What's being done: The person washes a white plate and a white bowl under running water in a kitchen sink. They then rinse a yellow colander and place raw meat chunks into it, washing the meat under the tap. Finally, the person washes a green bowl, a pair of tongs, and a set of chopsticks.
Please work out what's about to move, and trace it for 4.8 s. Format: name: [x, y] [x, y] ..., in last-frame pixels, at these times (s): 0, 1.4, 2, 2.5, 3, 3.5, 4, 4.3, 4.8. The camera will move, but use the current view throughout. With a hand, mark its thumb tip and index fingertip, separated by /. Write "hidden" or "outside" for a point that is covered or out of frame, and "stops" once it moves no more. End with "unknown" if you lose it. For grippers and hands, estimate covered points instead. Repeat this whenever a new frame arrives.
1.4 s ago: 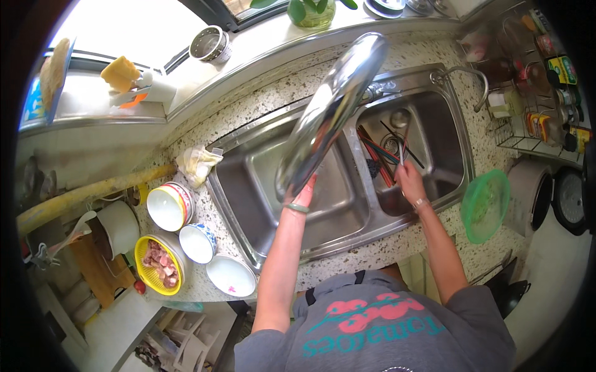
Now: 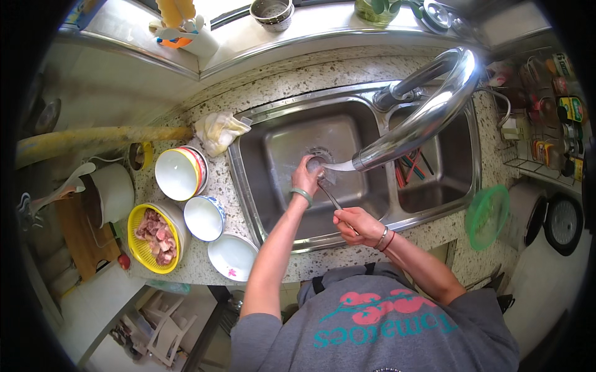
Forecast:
steel ladle: [330, 193] [328, 165] [316, 178] [321, 177] [331, 191] [338, 187] hidden hidden hidden
left hand: [317, 163]/[314, 160] [326, 174]/[326, 171] [316, 172]/[324, 180] [278, 154]/[292, 159] [269, 176]/[260, 171] [264, 176]/[261, 172] [245, 131]/[246, 114] [244, 130]/[246, 114] [254, 135]/[259, 123]
right hand: [337, 212]/[336, 223] [323, 168]/[322, 164] [326, 161]/[326, 156] [339, 197]/[336, 190] [347, 205]/[342, 199] [341, 197]/[342, 194] unknown

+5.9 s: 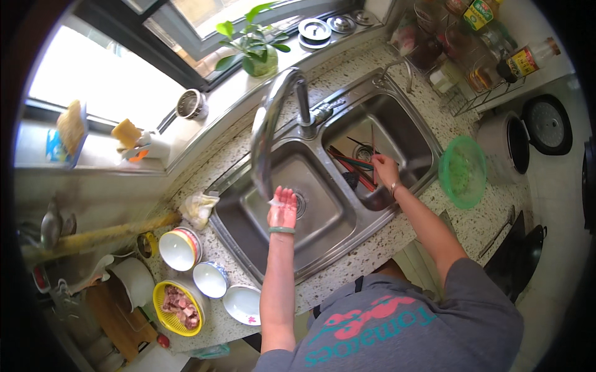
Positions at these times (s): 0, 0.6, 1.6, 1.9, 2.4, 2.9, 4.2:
bunch of colored chopsticks: [355, 167] [354, 162] [341, 193] [294, 225] [293, 218] [296, 234] [276, 213]
left hand: [272, 194]/[279, 187] [284, 200]/[290, 197] [277, 196]/[293, 191] [283, 202]/[289, 198] [300, 206]/[305, 203] [305, 217]/[308, 224] [265, 200]/[277, 191]
right hand: [371, 159]/[372, 161] [367, 181]/[370, 167] [366, 218]/[368, 219] [309, 228]/[308, 241] [307, 209]/[302, 209] [288, 176]/[287, 188] [272, 205]/[271, 196]

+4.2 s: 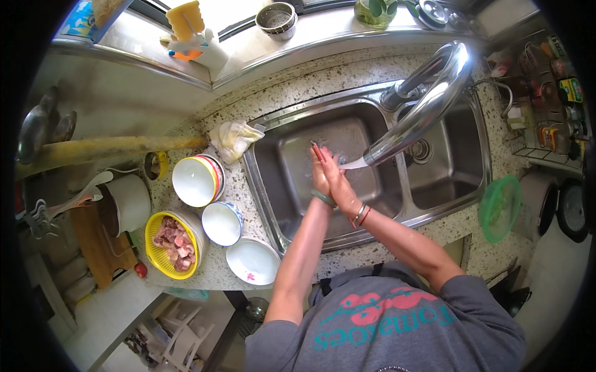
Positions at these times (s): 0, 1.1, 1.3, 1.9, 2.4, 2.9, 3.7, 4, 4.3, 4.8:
bunch of colored chopsticks: [327, 173] [339, 177] [344, 167] [348, 178] [347, 187] [339, 190] [339, 187] [341, 184] [356, 155] [365, 172]
left hand: [313, 153]/[325, 147] [330, 152]/[344, 148] [341, 161]/[318, 150] [357, 191]/[359, 193] [354, 191]/[356, 199] [342, 185]/[348, 200] [340, 185]/[346, 197] [342, 189]/[349, 200] [316, 159]/[332, 162] [316, 153]/[338, 155]
right hand: [326, 163]/[323, 151] [329, 160]/[328, 154] [343, 142]/[334, 150] [335, 151]/[340, 145] [350, 125]/[347, 137] [334, 156]/[332, 163] [333, 171]/[331, 181] [341, 148]/[339, 157] [382, 133]/[372, 143] [369, 170]/[366, 169]

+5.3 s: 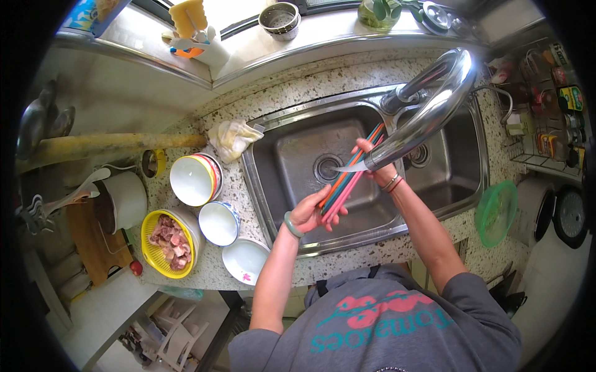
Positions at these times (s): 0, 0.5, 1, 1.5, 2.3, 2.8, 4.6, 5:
bunch of colored chopsticks: [353, 173] [341, 199] [339, 197] [337, 200] [333, 173] [386, 173] [335, 220] [175, 229]
left hand: [325, 185]/[345, 197] [346, 202]/[339, 205] [343, 188]/[348, 200] [344, 198]/[352, 204] [294, 196]/[302, 193] [318, 199]/[306, 187] [259, 198]/[289, 184] [162, 207]/[161, 197]
right hand: [361, 141]/[356, 155] [327, 156]/[332, 151] [331, 160]/[330, 173] [343, 145]/[339, 167] [343, 148]/[342, 157] [388, 162]/[382, 161] [356, 205]/[342, 203] [130, 249]/[141, 240]

